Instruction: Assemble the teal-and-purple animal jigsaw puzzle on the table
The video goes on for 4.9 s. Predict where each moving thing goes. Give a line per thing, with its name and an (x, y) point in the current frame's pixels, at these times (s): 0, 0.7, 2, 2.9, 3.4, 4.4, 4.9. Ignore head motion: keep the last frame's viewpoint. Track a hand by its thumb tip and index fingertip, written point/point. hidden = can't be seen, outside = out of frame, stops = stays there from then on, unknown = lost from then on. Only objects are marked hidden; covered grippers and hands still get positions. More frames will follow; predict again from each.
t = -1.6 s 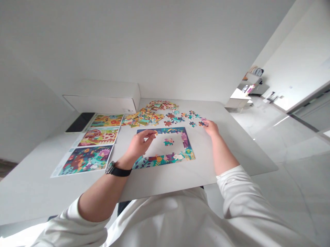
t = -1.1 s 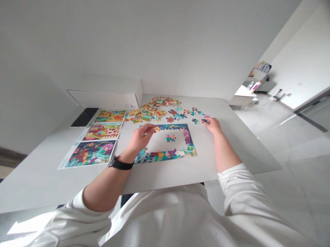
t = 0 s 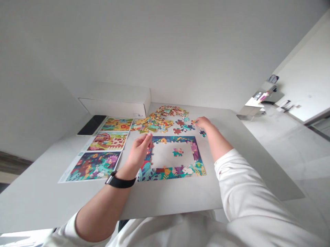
orange and brown puzzle piece: (194, 123) (183, 133) (164, 152) (165, 162) stops
left hand: (151, 134)/(150, 146) (163, 141)/(160, 143) (165, 149)/(160, 152) (162, 161)/(162, 158) (161, 161)/(162, 158) (162, 151)/(156, 158) (163, 149)/(154, 160)
right hand: (194, 125)/(195, 123) (185, 131)/(188, 131) (170, 159)/(165, 155) (169, 165)/(165, 163) (169, 165)/(166, 164) (176, 143)/(175, 144) (185, 121)/(186, 120)

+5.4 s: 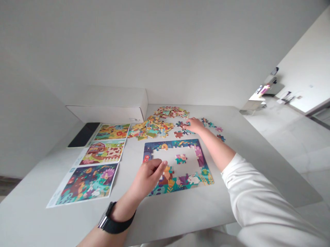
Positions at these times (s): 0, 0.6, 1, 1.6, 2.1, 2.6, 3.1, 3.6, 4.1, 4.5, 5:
teal puzzle piece: (194, 129) (194, 129) (197, 132) (204, 144) (193, 155) (195, 152) (194, 154) (190, 154) (190, 156) (192, 162) (194, 164)
left hand: (167, 162)/(157, 175) (166, 162)/(158, 176) (167, 162)/(159, 176) (168, 161)/(164, 160) (167, 159)/(166, 158) (169, 161)/(167, 164) (179, 172)/(181, 162) (175, 171)/(176, 165) stops
right hand: (183, 127)/(186, 123) (199, 130)/(198, 127) (198, 137)/(199, 133) (204, 144)/(205, 142) (194, 152)/(195, 150) (196, 150)/(196, 149) (196, 150)/(196, 149) (192, 155)/(189, 150) (193, 161)/(188, 153) (196, 164)/(193, 159) (200, 166)/(196, 162)

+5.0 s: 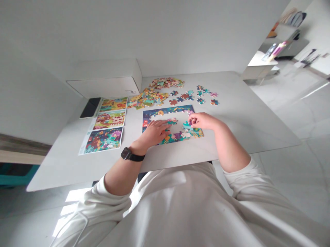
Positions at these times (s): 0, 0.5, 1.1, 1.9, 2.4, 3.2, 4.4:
pink flower puzzle piece: (214, 95) (214, 95) (214, 95) (214, 95) (214, 95) hidden (181, 105)
left hand: (169, 132)/(172, 126) (183, 140)/(186, 131) (185, 141)/(187, 132) (185, 140)/(188, 132) (166, 122)/(165, 125) (141, 108)/(147, 121) (176, 106)/(172, 104)
right hand: (192, 127)/(188, 124) (193, 127)/(188, 125) (194, 123)/(194, 121) (192, 128)/(193, 126) (195, 116)/(196, 116) unknown

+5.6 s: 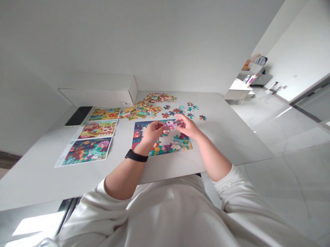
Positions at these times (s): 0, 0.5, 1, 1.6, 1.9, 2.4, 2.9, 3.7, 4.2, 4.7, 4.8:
pink flower puzzle piece: (172, 126) (174, 125) (178, 128) (179, 127) (178, 128) (178, 128) (179, 127) (176, 127) stops
left hand: (169, 125)/(164, 127) (167, 126)/(165, 125) (171, 136)/(174, 131) (172, 139)/(176, 131) (173, 139)/(175, 131) (174, 140)/(176, 132) (171, 133)/(173, 132) (156, 118)/(157, 119) (151, 118)/(152, 118) (145, 116)/(147, 117) (143, 115)/(145, 116)
right hand: (175, 127)/(174, 117) (176, 128)/(173, 124) (177, 129)/(175, 127) (178, 128)/(176, 127) (177, 129)/(176, 128) (183, 128)/(178, 128) (185, 125)/(178, 124) (204, 104)/(201, 103) (190, 108)/(189, 107) (190, 108)/(192, 104) (191, 107)/(192, 104)

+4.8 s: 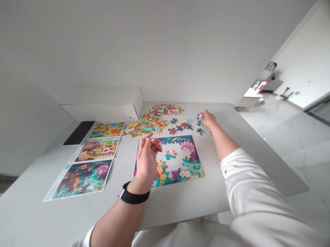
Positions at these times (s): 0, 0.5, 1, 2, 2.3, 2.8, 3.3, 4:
navy puzzle piece with orange markings: (202, 116) (183, 126) (167, 148) (163, 145) (166, 147) (168, 149) stops
teal and pink puzzle piece: (170, 155) (170, 155) (170, 155) (179, 155) stops
left hand: (150, 138)/(152, 136) (149, 134)/(147, 133) (166, 149)/(162, 150) (160, 148)/(159, 141) (162, 150)/(162, 142) (163, 150)/(164, 142) (164, 151)/(165, 142) (164, 155)/(168, 144)
right hand: (200, 119)/(201, 115) (181, 126)/(182, 125) (170, 146)/(168, 143) (180, 152)/(175, 143) (174, 150)/(169, 145) (173, 150)/(170, 147) (173, 149)/(170, 146) (181, 144)/(175, 142)

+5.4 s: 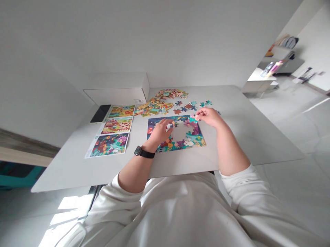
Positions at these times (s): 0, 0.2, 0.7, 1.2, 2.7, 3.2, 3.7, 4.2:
teal and pink puzzle piece: (194, 119) (192, 121) (189, 129) stops
left hand: (171, 128)/(173, 121) (173, 129)/(176, 123) (189, 148)/(191, 140) (189, 148)/(192, 140) (188, 148)/(190, 138) (188, 147)/(190, 139) (168, 116)/(167, 119) (142, 105)/(145, 117)
right hand: (194, 118)/(195, 116) (192, 121)/(194, 119) (188, 127)/(189, 126) (189, 128)/(189, 127) (184, 127)/(191, 126) (182, 127)/(190, 125) (193, 120)/(196, 123) (197, 109)/(196, 109)

